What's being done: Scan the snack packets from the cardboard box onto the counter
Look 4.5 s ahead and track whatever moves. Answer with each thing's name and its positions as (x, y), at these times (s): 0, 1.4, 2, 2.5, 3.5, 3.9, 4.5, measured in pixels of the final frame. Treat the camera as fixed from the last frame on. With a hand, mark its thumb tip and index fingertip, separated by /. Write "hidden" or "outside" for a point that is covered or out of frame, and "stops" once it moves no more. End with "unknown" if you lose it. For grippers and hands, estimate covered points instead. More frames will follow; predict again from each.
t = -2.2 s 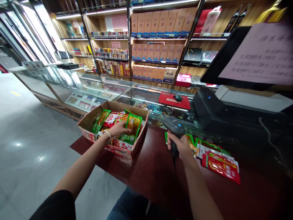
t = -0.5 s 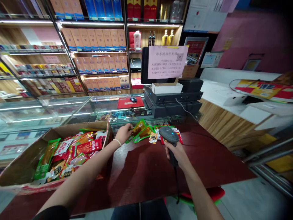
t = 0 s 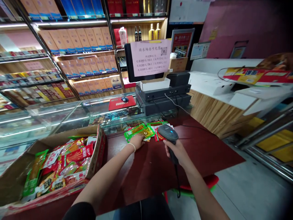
black handheld barcode scanner: (168, 136) (106, 145) (111, 144) (123, 142) (143, 144) (163, 137) (169, 138)
green snack packet with orange contents: (144, 133) (136, 138) (136, 138) (136, 138) (136, 138) (136, 138) hidden
small red snack packet: (81, 153) (87, 152) (67, 140) (80, 142) (113, 132) (134, 129) (147, 134)
left hand: (144, 143)/(146, 140) (79, 157)/(79, 150) (60, 144)/(63, 142) (73, 139)/(87, 135) (115, 134)/(114, 132) (132, 133)/(131, 129) (145, 141)/(148, 137)
right hand: (163, 140)/(167, 145) (100, 154)/(108, 155) (105, 152)/(114, 155) (117, 149)/(124, 153) (138, 151)/(144, 152) (157, 141)/(161, 146) (163, 142)/(166, 147)

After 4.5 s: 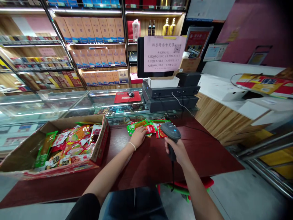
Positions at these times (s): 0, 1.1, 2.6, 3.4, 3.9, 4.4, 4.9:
black handheld barcode scanner: (171, 134) (116, 136) (134, 132) (157, 134) (173, 135) (190, 142) (176, 141)
small red snack packet: (149, 130) (142, 131) stops
long white and red snack packet: hidden (91, 136) (97, 128) (126, 118) (139, 120) (158, 130) (159, 136)
left hand: (147, 135)/(150, 132) (84, 150)/(84, 149) (89, 119)/(98, 116) (124, 120)/(121, 118) (139, 124)/(137, 122) (161, 139)/(165, 137) (150, 138)/(154, 135)
right hand: (165, 137)/(167, 143) (109, 142)/(117, 146) (127, 137)/(132, 142) (151, 138)/(154, 141) (166, 137)/(169, 141) (184, 143)/(185, 148) (170, 144)/(173, 151)

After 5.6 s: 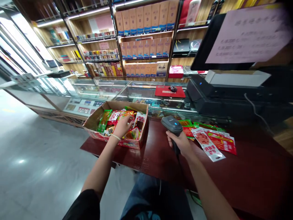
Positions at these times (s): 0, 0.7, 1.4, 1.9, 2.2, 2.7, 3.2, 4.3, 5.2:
black handheld barcode scanner: (173, 128) (167, 125) (176, 130) (173, 137) (177, 137) (228, 142) (238, 148) (168, 120) (171, 115)
red and orange snack packet: (133, 134) (134, 129) (147, 113) (147, 113) (148, 113) (190, 131) (198, 143) (192, 142) (192, 142)
long white and red snack packet: (140, 121) (140, 121) (140, 121) (140, 121) (140, 121) (140, 121) (140, 121) (140, 121) (130, 104)
left hand: (133, 122)/(134, 119) (131, 127)/(130, 127) (147, 115)/(146, 112) (148, 114)/(148, 111) (150, 116)/(149, 111) (187, 135)/(189, 134) (193, 145)/(197, 144) (138, 123)/(135, 122) (134, 109)/(131, 108)
right hand: (166, 132)/(170, 138) (161, 129)/(165, 134) (171, 134)/(175, 138) (168, 144)/(171, 140) (173, 142)/(177, 141) (220, 143)/(221, 148) (228, 149)/(231, 155) (162, 125)/(166, 130) (168, 121)/(171, 125)

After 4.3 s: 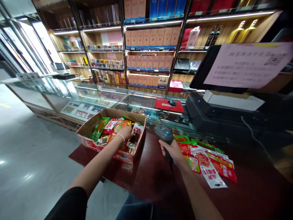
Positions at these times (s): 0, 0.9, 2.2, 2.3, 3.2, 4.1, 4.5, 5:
black handheld barcode scanner: (165, 137) (168, 132) (225, 132) (229, 133) (180, 132) (170, 132) (180, 131) (186, 129)
long white and red snack packet: (136, 134) (128, 116) (186, 141) (190, 146) hidden (189, 146) stops
red and orange snack packet: hidden hidden hidden hidden (137, 131) (139, 117) (156, 119) (157, 119)
left hand: (135, 135)/(131, 134) (131, 120)/(129, 119) (184, 143)/(182, 143) (188, 152)/(187, 148) (133, 127)/(134, 125) (140, 120)/(140, 115) (156, 122)/(155, 120) (155, 122)/(155, 120)
right hand: (159, 141)/(163, 147) (165, 138)/(168, 142) (219, 136)/(216, 137) (222, 137)/(220, 138) (175, 137)/(177, 141) (166, 138)/(170, 143) (177, 136)/(178, 133) (183, 135)/(185, 135)

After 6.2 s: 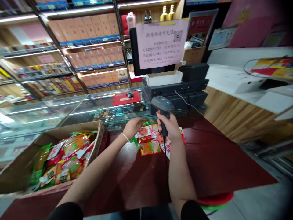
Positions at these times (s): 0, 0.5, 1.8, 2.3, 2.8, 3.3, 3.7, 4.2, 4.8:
black handheld barcode scanner: (163, 108) (106, 125) (98, 136) (98, 136) (119, 121) (164, 110) (169, 110) (134, 112) (109, 125)
red and orange snack packet: hidden (82, 142) (77, 140) (78, 138) (84, 132) (143, 120) (156, 127) (162, 126) (162, 126)
left hand: (143, 123)/(145, 121) (78, 136)/(81, 133) (69, 139)/(74, 141) (70, 139)/(75, 141) (81, 135)/(84, 128) (137, 122)/(140, 120) (150, 129)/(153, 126) (99, 125)/(101, 122) (87, 146)/(84, 136)
right hand: (158, 114)/(158, 114) (101, 134)/(107, 133) (94, 144)/(101, 139) (97, 144)/(102, 142) (114, 128)/(120, 127) (159, 113)/(162, 114) (163, 113)/(166, 114) (128, 118)/(132, 117) (104, 133)/(112, 134)

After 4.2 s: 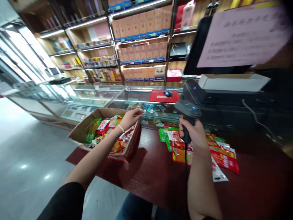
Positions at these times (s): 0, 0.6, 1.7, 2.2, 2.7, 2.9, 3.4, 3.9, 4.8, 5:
black handheld barcode scanner: (188, 114) (155, 119) (165, 116) (167, 118) (209, 118) (233, 123) (236, 123) (173, 117) (153, 119) (156, 118)
red and orange snack packet: (122, 122) (121, 123) (148, 111) (149, 114) (171, 128) (195, 135) (201, 139) stops
small green snack packet: hidden hidden hidden hidden hidden hidden hidden (132, 121) (130, 117) (126, 107)
left hand: (142, 116)/(143, 114) (124, 129)/(123, 120) (148, 111)/(148, 110) (149, 114)/(149, 113) (166, 126)/(168, 124) (186, 130)/(188, 130) (194, 137)/(199, 136) (133, 117)/(133, 116) (127, 118)/(129, 117) (121, 111)/(122, 112)
right hand: (180, 119)/(182, 119) (149, 125)/(154, 128) (160, 122)/(164, 119) (164, 125)/(167, 124) (201, 123)/(204, 123) (224, 127)/(225, 128) (225, 126)/(226, 127) (166, 122)/(167, 122) (148, 125)/(150, 126) (150, 124)/(152, 125)

